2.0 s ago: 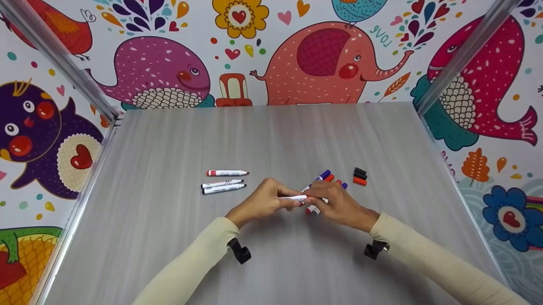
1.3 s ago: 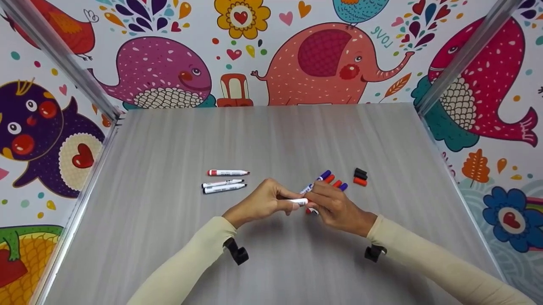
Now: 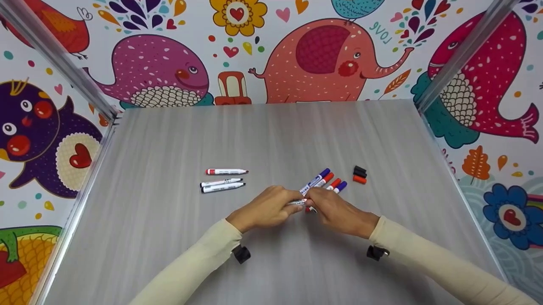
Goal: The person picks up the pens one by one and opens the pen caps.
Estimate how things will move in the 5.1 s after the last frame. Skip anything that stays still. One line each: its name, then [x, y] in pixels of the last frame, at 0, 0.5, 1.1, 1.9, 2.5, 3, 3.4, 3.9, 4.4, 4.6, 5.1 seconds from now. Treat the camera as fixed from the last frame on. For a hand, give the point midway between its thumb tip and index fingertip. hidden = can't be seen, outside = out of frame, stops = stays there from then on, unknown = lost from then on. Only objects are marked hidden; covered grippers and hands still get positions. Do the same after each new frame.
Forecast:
white marker with red end: [297, 202] [285, 196] [264, 194] [237, 195] [229, 196] [225, 193] [226, 191] [227, 189] [228, 187] [227, 186] [217, 192]
red marker cap: hidden [331, 174] [342, 175] [355, 180] stops
left hand: [301, 212] [290, 205] [266, 200] [240, 200] [232, 201] [228, 199] [228, 197] [228, 195] [228, 194] [229, 193] [246, 194]
right hand: [304, 209] [326, 183] [338, 182] [351, 187] [355, 188] [357, 189] [357, 189] [356, 188] [357, 187] [356, 187] [351, 182]

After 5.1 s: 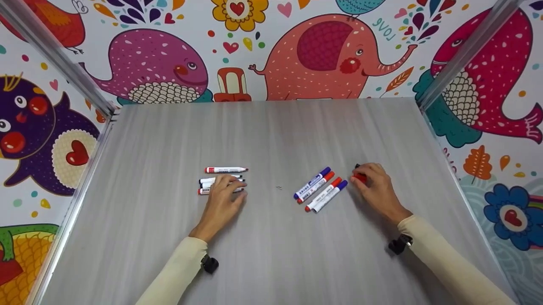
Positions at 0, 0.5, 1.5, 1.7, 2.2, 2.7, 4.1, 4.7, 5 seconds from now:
white marker with blue label: [311, 185] [311, 185] [311, 184] [311, 184] [310, 184] [310, 184] [304, 205] [291, 204] [294, 200]
blue marker cap: [325, 171] [325, 171] [326, 171] [325, 171] [325, 170] [325, 169] [312, 180] [310, 187] [310, 193]
left hand: [246, 193] [270, 198] [293, 198] [296, 198] [297, 198] [297, 197] [307, 213] [301, 207] [300, 208]
right hand: [352, 181] [340, 181] [327, 179] [326, 177] [325, 176] [325, 174] [309, 186] [304, 192] [304, 198]

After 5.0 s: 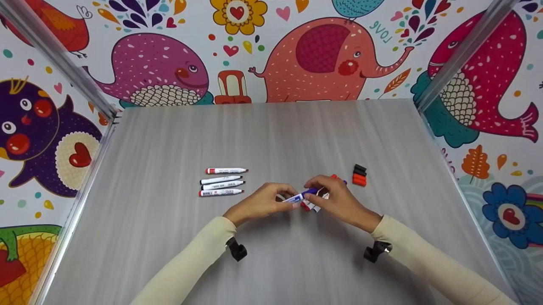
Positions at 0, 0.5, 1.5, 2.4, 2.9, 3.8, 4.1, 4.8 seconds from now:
white marker with blue label: [294, 199] [293, 199] [294, 192] [296, 192] [294, 192] [272, 183] [268, 185] [252, 189]
blue marker cap: [310, 192] [311, 195] hidden hidden [315, 183] [325, 178] [328, 177] [344, 177]
left hand: [300, 208] [298, 207] [301, 197] [304, 201] [303, 198] [278, 188] [270, 190] [257, 193]
right hand: [303, 197] [304, 201] [300, 198] [304, 199] [311, 193] [320, 185] [325, 182] [340, 183]

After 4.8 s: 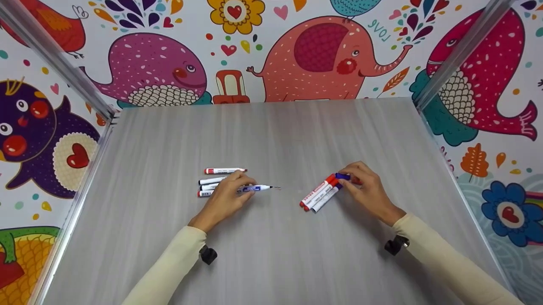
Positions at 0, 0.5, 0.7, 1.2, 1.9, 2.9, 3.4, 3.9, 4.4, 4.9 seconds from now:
white marker with blue label: [251, 189] [240, 192] [238, 195] [229, 197] [223, 196] stops
blue marker cap: [343, 176] [349, 181] [352, 183] stops
left hand: [255, 193] [243, 197] [240, 200] [231, 201] [224, 199] [224, 199] [223, 199] [222, 199] [221, 198] [219, 195]
right hand: [339, 183] [345, 188] [348, 189] [353, 190] stops

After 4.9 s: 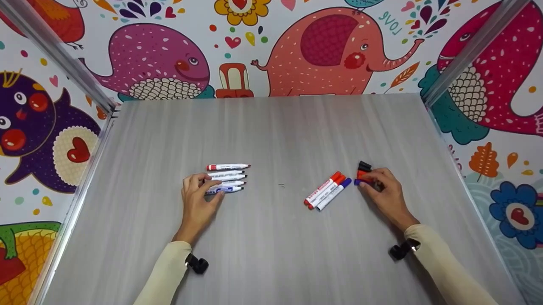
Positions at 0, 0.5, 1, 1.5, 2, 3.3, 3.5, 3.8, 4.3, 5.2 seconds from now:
white marker with red label: [320, 189] [320, 189] [320, 189] [320, 189] [320, 190] [321, 189] [322, 189] [322, 194] [318, 206] [303, 206]
red marker cap: [335, 176] [335, 176] [335, 176] [335, 176] [337, 175] [337, 173] [337, 172] [332, 174] [324, 181] [322, 186]
left hand: [222, 192] [243, 192] [272, 203] [293, 202] [302, 202] [307, 203] [308, 202] [314, 208] [320, 217] [311, 210]
right hand: [361, 186] [357, 179] [348, 180] [341, 180] [337, 181] [335, 180] [335, 179] [331, 179] [321, 184] [314, 191]

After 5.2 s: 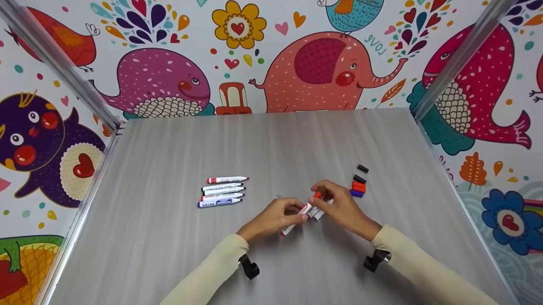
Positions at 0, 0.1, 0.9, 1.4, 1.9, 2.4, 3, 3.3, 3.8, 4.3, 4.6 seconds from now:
white marker with red label: [300, 215] [299, 214] [295, 205] [295, 202] [298, 201] [298, 201] [297, 198] [285, 193] [277, 192] [266, 195] [258, 196]
red marker cap: [317, 196] [317, 197] [313, 203] [310, 202] hidden hidden [312, 196] [320, 191] [320, 191] [327, 189] [333, 190]
left hand: [308, 219] [306, 219] [299, 212] [300, 208] [302, 206] [303, 208] [302, 203] [294, 200] [284, 197] [268, 199] [262, 200]
right hand: [309, 200] [309, 201] [307, 207] [304, 210] [304, 206] [303, 206] [308, 202] [313, 198] [316, 198] [326, 196] [332, 198]

